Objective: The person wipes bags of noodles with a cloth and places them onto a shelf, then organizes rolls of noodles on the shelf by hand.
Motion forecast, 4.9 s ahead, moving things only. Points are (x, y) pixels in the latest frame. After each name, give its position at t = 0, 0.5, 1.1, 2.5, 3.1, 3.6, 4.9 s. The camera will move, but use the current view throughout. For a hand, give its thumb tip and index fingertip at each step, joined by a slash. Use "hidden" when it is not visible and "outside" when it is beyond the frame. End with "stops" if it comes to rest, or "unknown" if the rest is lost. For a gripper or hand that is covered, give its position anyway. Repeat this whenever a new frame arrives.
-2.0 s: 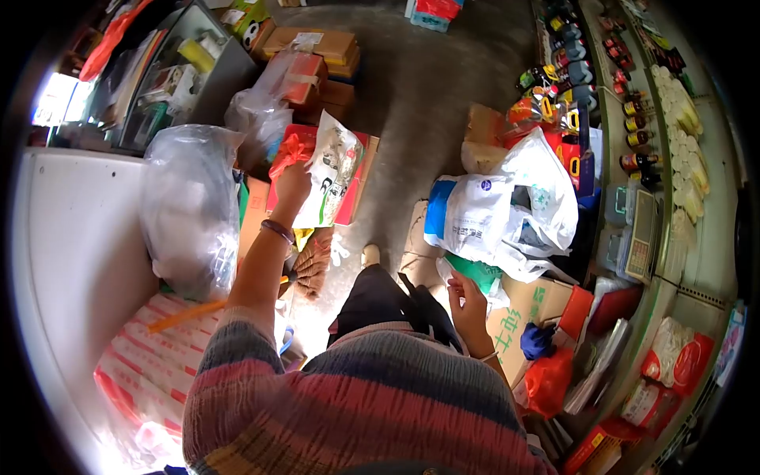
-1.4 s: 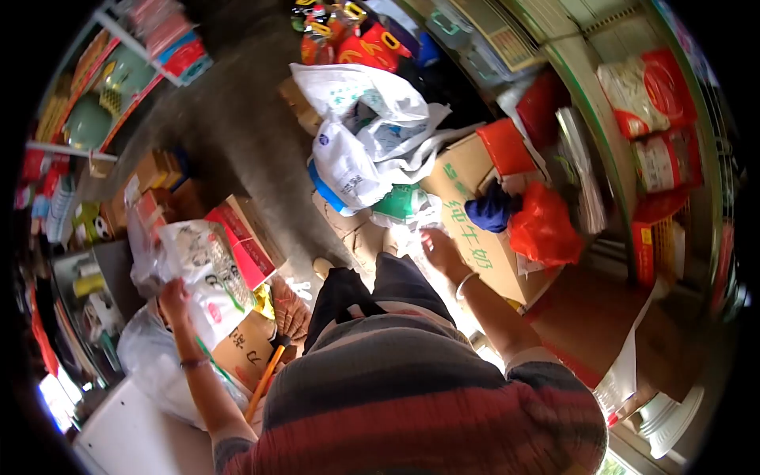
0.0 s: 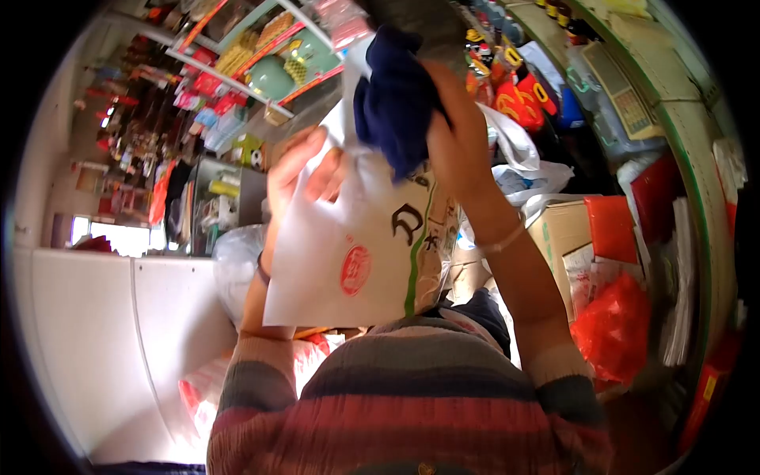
white and green noodle bag: (366, 226) (327, 176) (344, 174) (329, 151) (456, 205) (494, 285) (470, 255)
dark blue cloth: (395, 101) (392, 255) (379, 184) (396, 178) (557, 191) (417, 267) (500, 256)
left hand: (312, 135)/(314, 166) (246, 130)/(270, 150) (243, 135)/(275, 148) (270, 83)/(296, 86) (391, 196)/(396, 193) (419, 293)/(425, 285) (420, 299)/(439, 286)
right hand: (424, 114)/(416, 68) (405, 285)/(384, 271) (395, 208)/(381, 177) (422, 235)/(402, 198) (576, 174)/(557, 156) (417, 257)/(401, 259) (503, 249)/(491, 249)

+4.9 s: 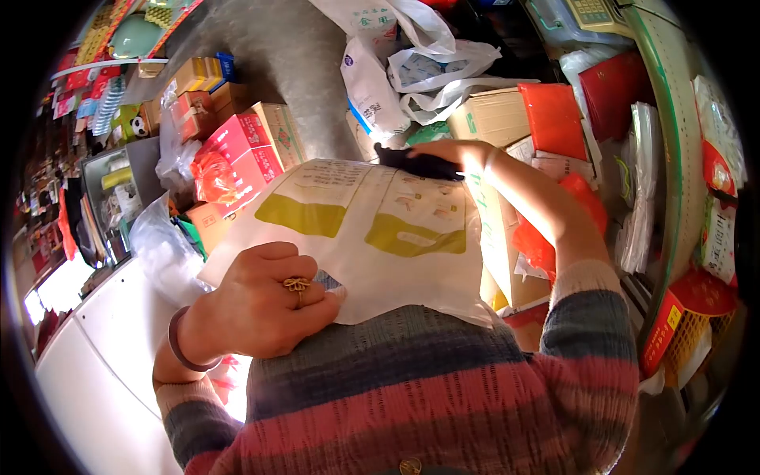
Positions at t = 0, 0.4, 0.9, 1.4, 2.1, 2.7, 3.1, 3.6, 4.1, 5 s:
white and green noodle bag: (362, 232) (393, 235) (496, 208) (401, 73) outside outside outside hidden hidden hidden
dark blue cloth: (418, 164) (424, 215) (538, 201) (541, 209) stops
left hand: (308, 320)/(326, 297) (357, 316)/(384, 298) (429, 238)/(433, 230) (247, 32)/(234, 23) outside outside outside unknown
right hand: (419, 163)/(404, 161) (489, 249)/(461, 232) (525, 220)/(543, 194) (433, 115)/(486, 53) outside unknown

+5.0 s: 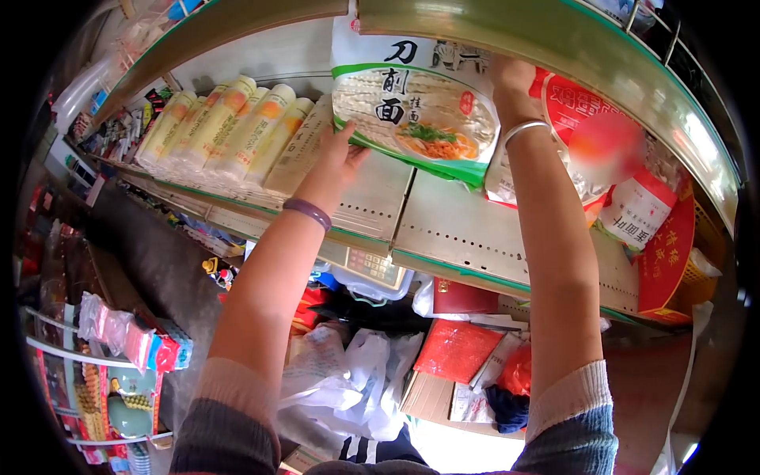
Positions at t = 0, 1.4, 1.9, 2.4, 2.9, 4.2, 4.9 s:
dark blue cloth: (508, 410) (508, 410) (508, 410) (508, 410) (508, 410) (625, 301) (615, 280)
left hand: (353, 124)/(351, 122) (346, 164)/(323, 151) (356, 124)/(342, 118) (354, 166)/(347, 142) (347, 388)/(350, 374) (434, 274)/(447, 245) (434, 270)/(445, 242)
right hand: (487, 37)/(497, 35) (537, 229)/(553, 213) (568, 212)/(600, 209) (544, 341)/(551, 331) (534, 405)/(540, 395) (622, 287)/(628, 280) (609, 269)/(610, 270)

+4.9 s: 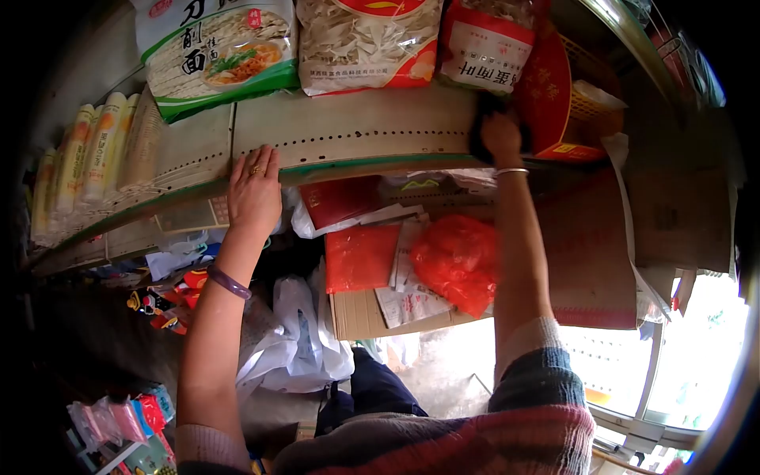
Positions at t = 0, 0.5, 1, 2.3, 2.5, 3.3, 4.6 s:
dark blue cloth: (489, 128) (455, 145) (474, 236) (477, 158) (395, 176) (304, 210) (416, 237)
left hand: (275, 182)/(273, 151) (275, 182)/(272, 153) (343, 176)/(335, 180) (366, 180)/(363, 162) (362, 176)/(360, 164) (262, 373)/(266, 369) (285, 409)/(287, 401)
right hand: (478, 120)/(481, 121) (457, 152)/(455, 141) (499, 219)/(482, 210) (491, 173)/(486, 158) (410, 176)/(402, 161) (305, 177)/(297, 167) (421, 211)/(425, 202)

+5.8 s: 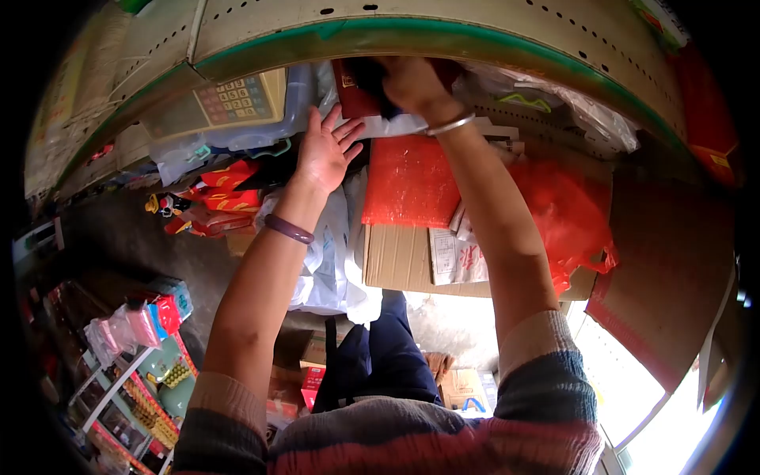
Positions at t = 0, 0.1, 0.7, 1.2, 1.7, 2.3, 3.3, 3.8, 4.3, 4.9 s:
dark blue cloth: (374, 83) (379, 93) (432, 187) (506, 189) (480, 338) (420, 361) (556, 298) (543, 325) (397, 416) (412, 408)
crumpled red plastic bag: (558, 220) (558, 220) (558, 220) (558, 220) (558, 220) (558, 220) (558, 208) (545, 208) stops
left hand: (312, 108)/(345, 107) (311, 109)/(344, 108) (320, 184)/(348, 182) (317, 264)/(337, 260) (312, 295)/(324, 290) (331, 276)/(338, 269) (526, 240)/(534, 215) (456, 321)/(470, 304) (379, 406)/(396, 400) (399, 417)/(412, 396)
right hand: (386, 73)/(374, 61) (394, 132)/(377, 110) (437, 223)/(424, 209) (532, 238)/(525, 207) (512, 334)/(498, 322) (435, 350)/(412, 339) (547, 328)/(546, 312) (514, 347)/(519, 330) (390, 445)/(391, 432) (501, 391)/(502, 385)

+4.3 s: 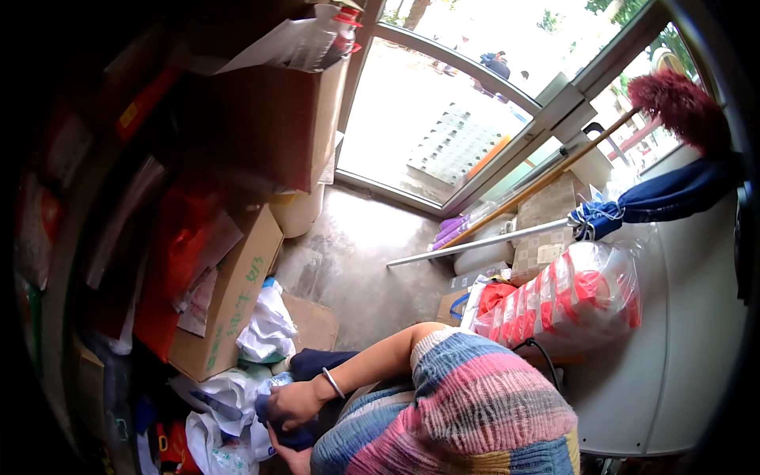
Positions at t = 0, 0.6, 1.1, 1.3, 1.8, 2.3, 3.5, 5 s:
dark blue cloth: (273, 410) (214, 388) outside outside hidden hidden outside (263, 355)
left hand: (266, 419)/(275, 404) (202, 398)/(206, 383) outside/(264, 471) outside (222, 428)/(224, 411) (237, 454)/(237, 435) outside (217, 359)/(221, 361)
right hand: (288, 430)/(280, 422) (342, 296)/(339, 293) (358, 327)/(355, 324) (324, 343)/(320, 340) (319, 348)/(316, 347) (341, 351)/(340, 349) (343, 350)/(341, 348) (255, 206)/(253, 203)

